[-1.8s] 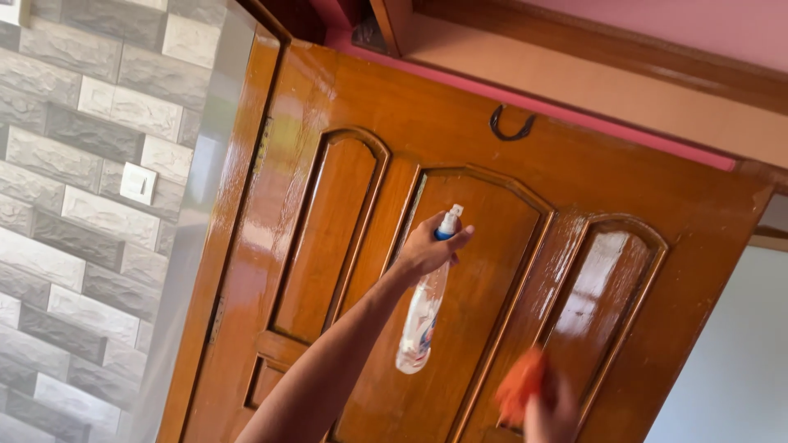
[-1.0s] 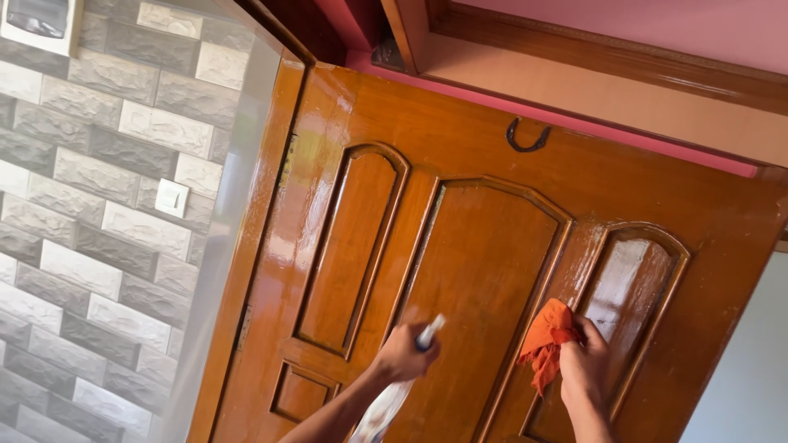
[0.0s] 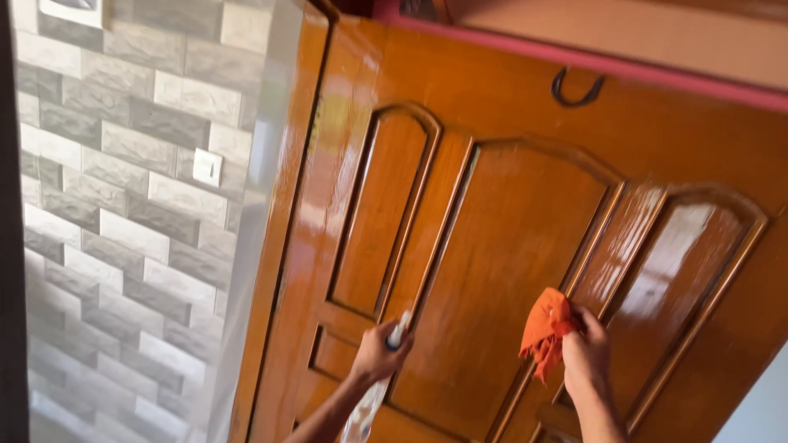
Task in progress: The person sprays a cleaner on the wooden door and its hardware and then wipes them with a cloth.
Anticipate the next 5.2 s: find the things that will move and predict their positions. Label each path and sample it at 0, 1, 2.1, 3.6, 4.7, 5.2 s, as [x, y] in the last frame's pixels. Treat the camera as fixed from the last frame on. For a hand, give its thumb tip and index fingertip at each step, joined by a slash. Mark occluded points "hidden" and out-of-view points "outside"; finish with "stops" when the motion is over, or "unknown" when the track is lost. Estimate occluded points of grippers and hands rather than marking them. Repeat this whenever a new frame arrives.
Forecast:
clear spray bottle: [376, 388] [488, 271] [362, 411] outside outside outside
orange cloth: [547, 329] [562, 354] [512, 364] [545, 413] [492, 429] [486, 436]
left hand: [412, 336]/[400, 341] [548, 215]/[529, 213] [393, 364]/[384, 362] [480, 410]/[473, 403] outside outside
right hand: [563, 321]/[562, 303] [579, 347]/[577, 328] [528, 353]/[527, 339] [562, 410]/[562, 388] [506, 421]/[504, 406] [497, 423]/[499, 415]

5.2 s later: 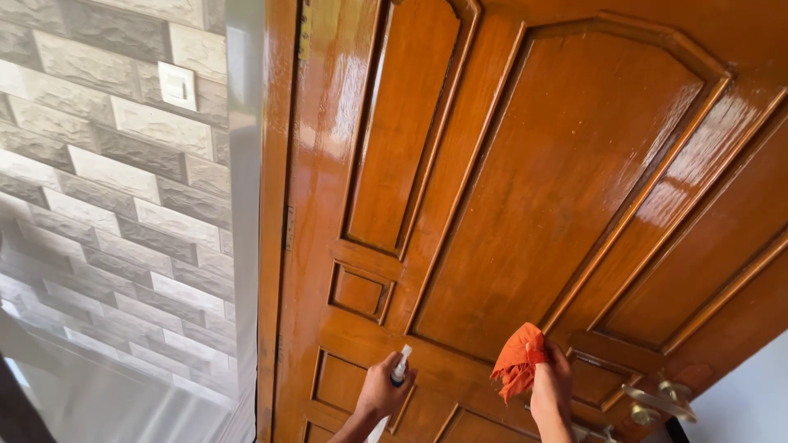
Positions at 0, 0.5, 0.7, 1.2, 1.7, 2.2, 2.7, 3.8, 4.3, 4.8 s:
clear spray bottle: [387, 400] [373, 374] [367, 319] [359, 238] [362, 233] [356, 221] [364, 210] [385, 191] stops
orange cloth: [520, 358] [612, 280] [610, 177] [483, 204] [490, 147] [493, 65] [485, 12] [603, 49] [625, 35] [583, 72]
left hand: [414, 369]/[403, 370] [405, 325]/[393, 329] [401, 271]/[388, 275] [400, 180]/[389, 183] [408, 168]/[398, 164] [406, 152]/[396, 154] [409, 135]/[402, 129] [433, 110]/[423, 116] stops
right hand: [533, 346]/[534, 338] [609, 275]/[645, 269] [582, 186]/[629, 159] [446, 238]/[446, 205] [450, 184]/[456, 146] [452, 96]/[460, 57] [456, 50]/[457, 15] [613, 58]/[629, 20] [589, 75]/[609, 26] [554, 110]/[549, 67]

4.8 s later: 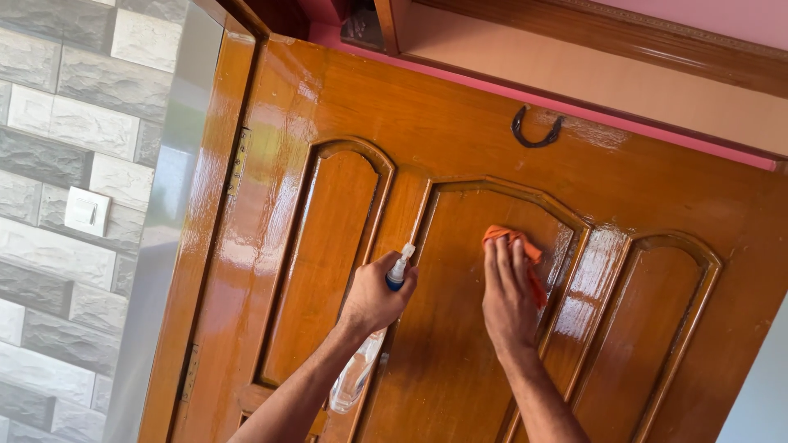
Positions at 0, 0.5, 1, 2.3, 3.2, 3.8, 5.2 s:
clear spray bottle: [368, 336] [366, 345] [361, 343] [360, 349] [367, 355] [380, 343] [391, 341]
orange cloth: [515, 250] [503, 233] [485, 222] [464, 242] [478, 306] [538, 245] [522, 325]
left hand: [415, 270]/[402, 276] [415, 276]/[402, 282] [410, 278]/[401, 276] [408, 285]/[399, 280] [416, 287]/[408, 281] [428, 271]/[419, 277] [441, 286]/[431, 292]
right hand: [497, 273]/[491, 244] [504, 258]/[498, 240] [480, 242]/[478, 219] [441, 261]/[438, 241] [499, 290]/[520, 267] [538, 250]/[553, 227] [527, 333]/[538, 318]

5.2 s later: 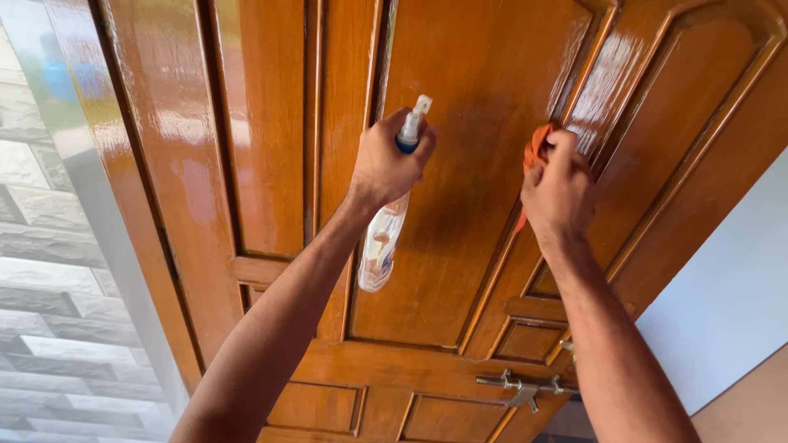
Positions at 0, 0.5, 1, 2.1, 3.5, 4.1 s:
clear spray bottle: [390, 204] [383, 200] [370, 202] [356, 220] [357, 242] [359, 277]
orange cloth: [537, 154] [537, 121] [531, 87] [446, 155] [413, 177] [407, 245]
left hand: [434, 129]/[423, 140] [425, 122]/[414, 134] [411, 123]/[399, 136] [392, 141]/[380, 157] [388, 176]/[378, 181] [387, 213]/[378, 218]
right hand: [542, 161]/[555, 141] [524, 145]/[533, 115] [529, 117]/[536, 80] [446, 177]/[440, 149] [409, 207]/[393, 185] [402, 268]/[393, 255]

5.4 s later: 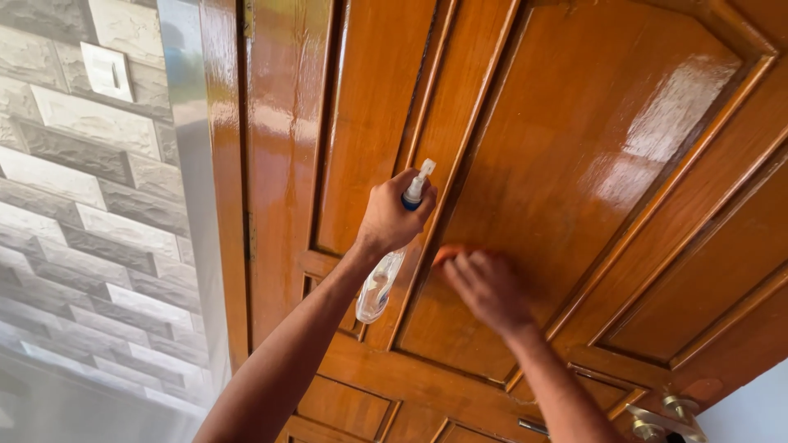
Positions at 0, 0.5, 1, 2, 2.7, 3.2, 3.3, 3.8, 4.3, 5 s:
clear spray bottle: [390, 250] [395, 249] [399, 246] [408, 247] [431, 216] [435, 228] [438, 237] [441, 302] [425, 351] [390, 395]
orange cloth: [451, 256] [486, 249] [556, 191] [574, 189] [643, 129] [602, 181] [594, 198] [559, 275] [516, 338] [490, 387]
left hand: [435, 188]/[425, 195] [440, 185]/[428, 191] [445, 183]/[433, 188] [460, 183]/[450, 190] [487, 148]/[475, 152] [490, 165]/[477, 169] [493, 178]/[480, 181] [494, 251]/[483, 250] [470, 305]/[463, 303] [426, 349]/[422, 348]
right hand: [458, 274]/[451, 258] [496, 261]/[483, 254] [556, 206]/[554, 187] [566, 201]/[579, 185] [642, 134]/[663, 108] [601, 182]/[624, 160] [590, 203]/[613, 181] [555, 290]/[569, 269] [514, 344]/[525, 327] [483, 402]/[493, 384]

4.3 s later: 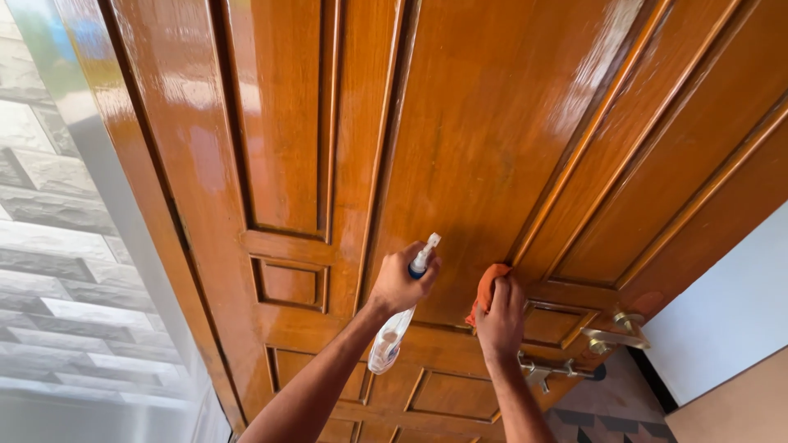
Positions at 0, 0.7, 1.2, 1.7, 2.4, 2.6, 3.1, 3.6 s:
clear spray bottle: [400, 311] [374, 360] [347, 367] [333, 371] [336, 373] [336, 359] [348, 334] [354, 343]
orange cloth: [488, 289] [472, 342] [427, 331] [392, 324] [411, 333] [450, 275] [460, 217] [431, 278]
left hand: [438, 261]/[431, 261] [404, 312]/[400, 312] [376, 319]/[371, 322] [359, 321]/[355, 321] [360, 318]/[356, 323] [360, 304]/[356, 309] [371, 282]/[366, 285] [374, 292]/[370, 293]
right hand: [486, 295]/[494, 277] [467, 358]/[474, 338] [419, 339]/[423, 328] [376, 330]/[380, 322] [428, 325]/[423, 309] [458, 271]/[463, 257] [438, 239]/[436, 216] [414, 300]/[403, 281]

